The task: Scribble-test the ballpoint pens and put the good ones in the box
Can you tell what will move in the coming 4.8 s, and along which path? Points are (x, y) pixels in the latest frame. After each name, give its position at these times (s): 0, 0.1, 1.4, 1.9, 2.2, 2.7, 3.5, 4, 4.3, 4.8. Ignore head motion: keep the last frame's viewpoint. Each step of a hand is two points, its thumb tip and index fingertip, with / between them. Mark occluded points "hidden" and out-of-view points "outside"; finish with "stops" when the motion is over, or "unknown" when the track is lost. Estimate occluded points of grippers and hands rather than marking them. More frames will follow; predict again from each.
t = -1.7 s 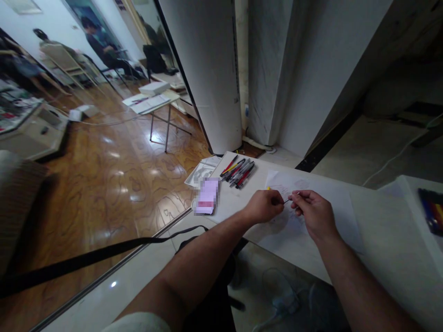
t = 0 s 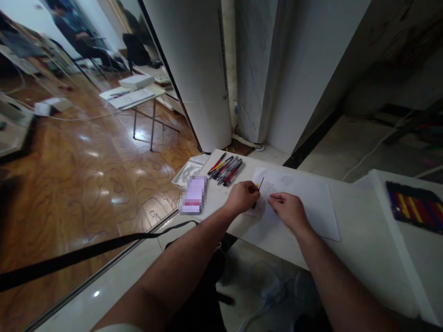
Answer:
thin ink refill: (261, 184) (259, 186) (271, 197) stops
left hand: (257, 193)/(258, 193) (258, 194)/(258, 193) (248, 188)/(249, 190) (251, 193)/(249, 193) (256, 194)/(251, 194) (254, 192)/(251, 193) (246, 188)/(247, 188) (247, 191)/(247, 188) stops
right hand: (268, 199)/(269, 197) (269, 198)/(269, 196) (278, 195)/(278, 199) (300, 202)/(300, 201) (300, 202)/(300, 201) (299, 201)/(298, 201) (297, 204)/(298, 200) stops

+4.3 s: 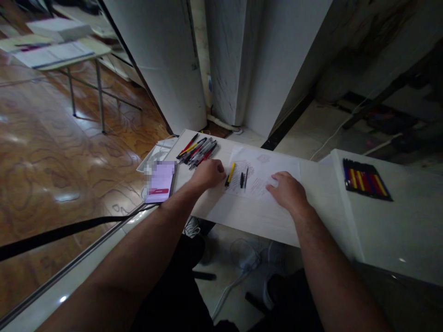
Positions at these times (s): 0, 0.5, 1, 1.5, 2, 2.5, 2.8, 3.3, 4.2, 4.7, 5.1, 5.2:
thin ink refill: (246, 178) (246, 178) (246, 178) (246, 178) (246, 178) (250, 177) (252, 178) (254, 174) (254, 176) (256, 170) (260, 170) (261, 169)
left hand: (224, 175)/(222, 173) (225, 176)/(222, 173) (224, 175)/(221, 173) (231, 172)/(228, 170) (232, 174)/(230, 171) (233, 175)/(230, 170) (230, 175)/(230, 170) (231, 171)/(230, 170) (234, 170)/(232, 170) (235, 171)/(234, 170) stops
right hand: (268, 185)/(271, 178) (268, 185)/(271, 178) (268, 185)/(271, 179) (265, 181)/(262, 175) (255, 184)/(247, 178) (255, 183)/(247, 180) (256, 182)/(251, 179) (256, 182)/(254, 179) (259, 182)/(257, 177) (260, 179)/(256, 176) (258, 173)/(257, 172) (258, 172)/(258, 172)

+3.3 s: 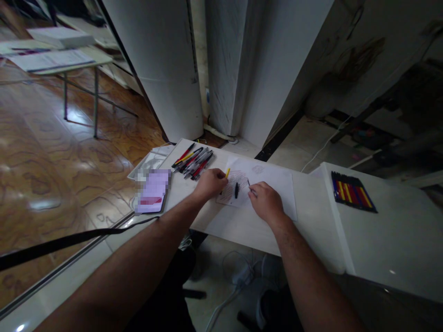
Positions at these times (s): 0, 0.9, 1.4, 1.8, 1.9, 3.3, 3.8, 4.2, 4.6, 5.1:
yellow pen barrel: (227, 175) (227, 179) (228, 179) (231, 178) (231, 178) (232, 177) (236, 180) (239, 186) stops
thin ink refill: (249, 185) (249, 187) (251, 181) (254, 182) (255, 181) (255, 179) (260, 175) (265, 172) (260, 175) (252, 179)
left hand: (226, 181)/(225, 181) (229, 181)/(227, 180) (230, 181)/(229, 180) (232, 182)/(231, 180) (232, 182)/(232, 180) (234, 182)/(233, 182) (237, 186)/(235, 185) (239, 191)/(236, 189) stops
right hand: (250, 193)/(248, 189) (254, 193)/(252, 188) (255, 189)/(250, 187) (253, 184)/(252, 183) (253, 183)/(252, 183) (252, 182)/(251, 183) (257, 177)/(258, 177) (262, 174)/(263, 174) (258, 175)/(259, 175) (255, 178)/(256, 175)

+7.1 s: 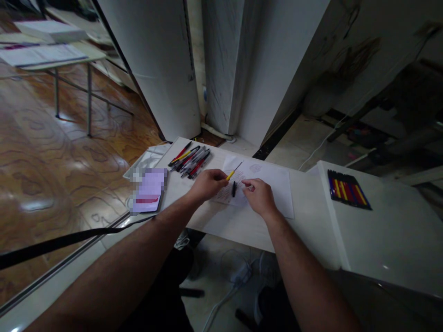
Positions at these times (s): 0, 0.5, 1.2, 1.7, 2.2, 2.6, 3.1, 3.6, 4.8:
thin ink refill: (237, 167) (235, 169) (238, 169) (241, 172) (246, 176) stops
right hand: (244, 187)/(241, 181) (246, 187)/(240, 184) (250, 188)/(247, 185) (255, 178)/(252, 177) (260, 172)/(261, 173) (259, 172)/(260, 172) (255, 173)/(256, 173) (258, 172)/(259, 172) (255, 173)/(256, 174)

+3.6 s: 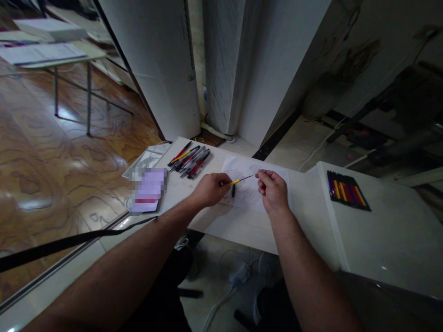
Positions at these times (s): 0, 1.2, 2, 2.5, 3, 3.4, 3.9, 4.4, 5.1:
yellow pen barrel: (234, 183) (234, 182) (234, 181) (228, 175) (230, 176) (230, 179) (230, 179) (232, 182) (233, 183)
thin ink refill: (247, 177) (246, 178) (244, 176) (238, 166) (240, 168) (241, 171) (241, 172) (244, 177) (244, 179)
black pen tip section: (233, 191) (233, 191) (233, 191) (235, 189) (245, 187) (243, 187) (249, 182) (263, 174) (257, 175)
left hand: (230, 186)/(231, 187) (230, 186)/(232, 187) (229, 185)/(231, 186) (225, 181)/(226, 180) (225, 182)/(227, 181) (226, 184)/(227, 183) (226, 184)/(227, 183) (228, 186)/(229, 185) (228, 187)/(230, 186)
right hand: (258, 172)/(259, 173) (255, 174)/(256, 174) (249, 177)/(249, 175) (241, 191)/(234, 188) (241, 190)/(245, 186) (243, 192)/(244, 187) (247, 187)/(247, 185) (265, 172)/(267, 172) (260, 174)/(262, 173)

